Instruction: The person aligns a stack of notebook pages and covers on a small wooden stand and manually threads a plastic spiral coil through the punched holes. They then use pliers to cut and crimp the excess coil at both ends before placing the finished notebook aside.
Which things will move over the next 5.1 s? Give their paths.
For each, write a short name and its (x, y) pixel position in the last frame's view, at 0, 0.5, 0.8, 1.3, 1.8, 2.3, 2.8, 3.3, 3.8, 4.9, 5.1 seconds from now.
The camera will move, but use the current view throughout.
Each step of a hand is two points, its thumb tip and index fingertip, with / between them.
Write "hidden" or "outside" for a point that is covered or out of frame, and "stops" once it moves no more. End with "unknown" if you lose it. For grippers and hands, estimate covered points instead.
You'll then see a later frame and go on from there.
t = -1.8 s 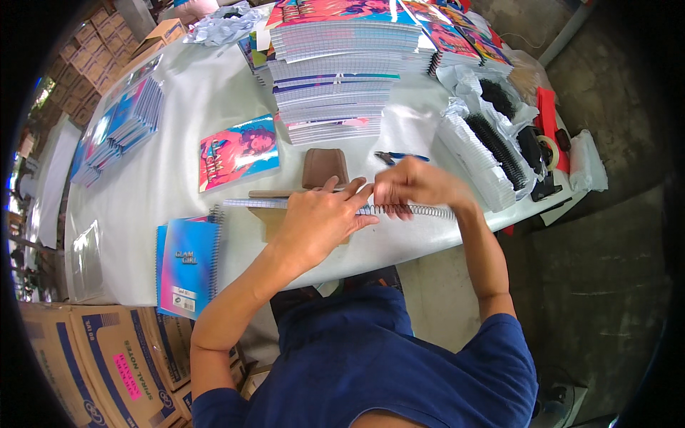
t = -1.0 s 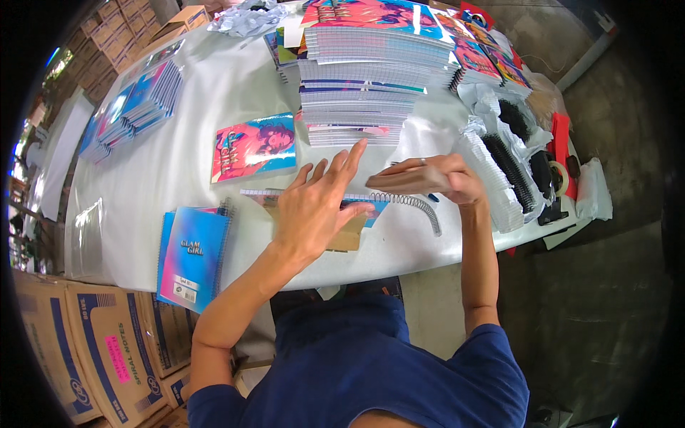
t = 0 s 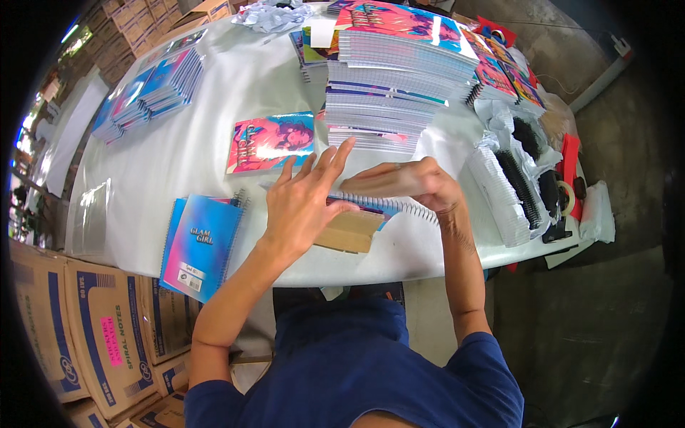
pink and blue Glam Girl notebook: (334, 202) (323, 199) (322, 194) (324, 193) (325, 193) (278, 158) (325, 180) (294, 185) (180, 189) (187, 240) (180, 239)
black spiral coil: (394, 204) (339, 199) (319, 194) (289, 189) (301, 188) (285, 128) (374, 196) (285, 216) (148, 173) (203, 238) (193, 234)
brown leather pad: (383, 181) (346, 175) (320, 175) (308, 170) (307, 169) (365, 175) stops
blue-handled pliers: (436, 186) (436, 186) (436, 186) (436, 186) (436, 186) (424, 182) (388, 247) (394, 221) (427, 173) stops
left hand: (351, 210)/(353, 138) (327, 202)/(320, 130) (303, 200)/(284, 127) (294, 189)/(252, 132) (293, 187)/(253, 135) (194, 132)/(221, 98) (346, 229)/(359, 193) (292, 205)/(310, 174) (113, 265)/(109, 220) (165, 229)/(163, 212) (189, 197)/(171, 165)
right hand: (423, 184)/(389, 187) (367, 178)/(346, 178) (332, 183)/(327, 179) (328, 169)/(324, 173) (318, 174)/(315, 166) (421, 193)/(425, 165) (381, 261)/(380, 230) (395, 226)/(385, 212) (325, 223)/(349, 139) (209, 234)/(215, 222) (210, 245)/(216, 225)

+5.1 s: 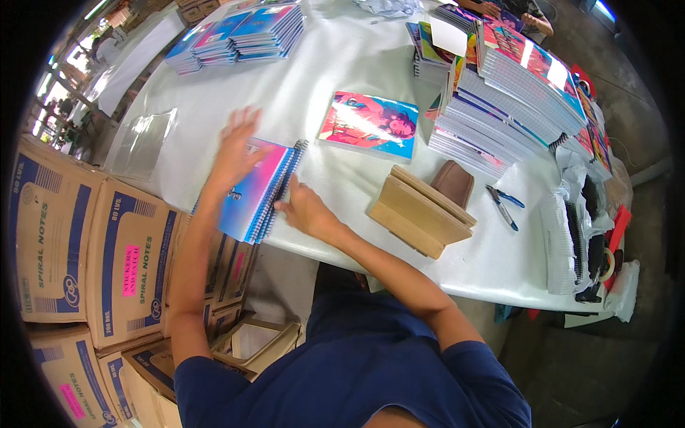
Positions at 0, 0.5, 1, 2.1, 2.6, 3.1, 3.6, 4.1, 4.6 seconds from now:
black spiral coil: (279, 190) (337, 221) stops
pink and blue Glam Girl notebook: (369, 125) (376, 122) (405, 133) (424, 198) (424, 198) (420, 195) stops
black spiral coil: hidden hidden hidden hidden (578, 205) (524, 247) (519, 237) stops
left hand: (268, 149)/(258, 111) (370, 152)/(375, 129) (352, 107)/(341, 80) (339, 165)/(319, 123) (349, 166)/(327, 123) (473, 224)/(495, 186) (476, 224)/(497, 189) (472, 224)/(497, 198) (473, 227)/(491, 202)
right hand: (279, 205)/(291, 187) (445, 153)/(437, 162) (447, 160)/(454, 143) (556, 210)/(563, 209) (576, 203)/(576, 198) (491, 223)/(491, 210) (492, 222)/(490, 211) (493, 223)/(492, 214) (495, 234)/(493, 224)

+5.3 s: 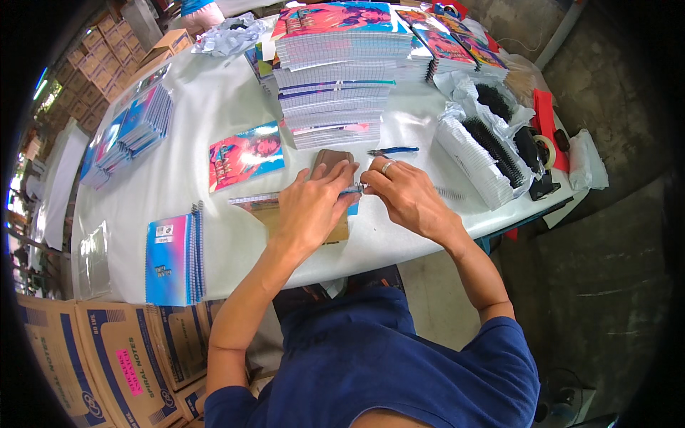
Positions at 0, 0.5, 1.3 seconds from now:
brown leather pad: (333, 162) (333, 162) (352, 172)
black spiral coil: (409, 190) (401, 198) (378, 179)
left hand: (352, 198)/(355, 166) (362, 202)/(362, 168) (343, 200)/(327, 133)
right hand: (371, 193)/(369, 179) (369, 198)/(365, 189) (374, 174)/(360, 171)

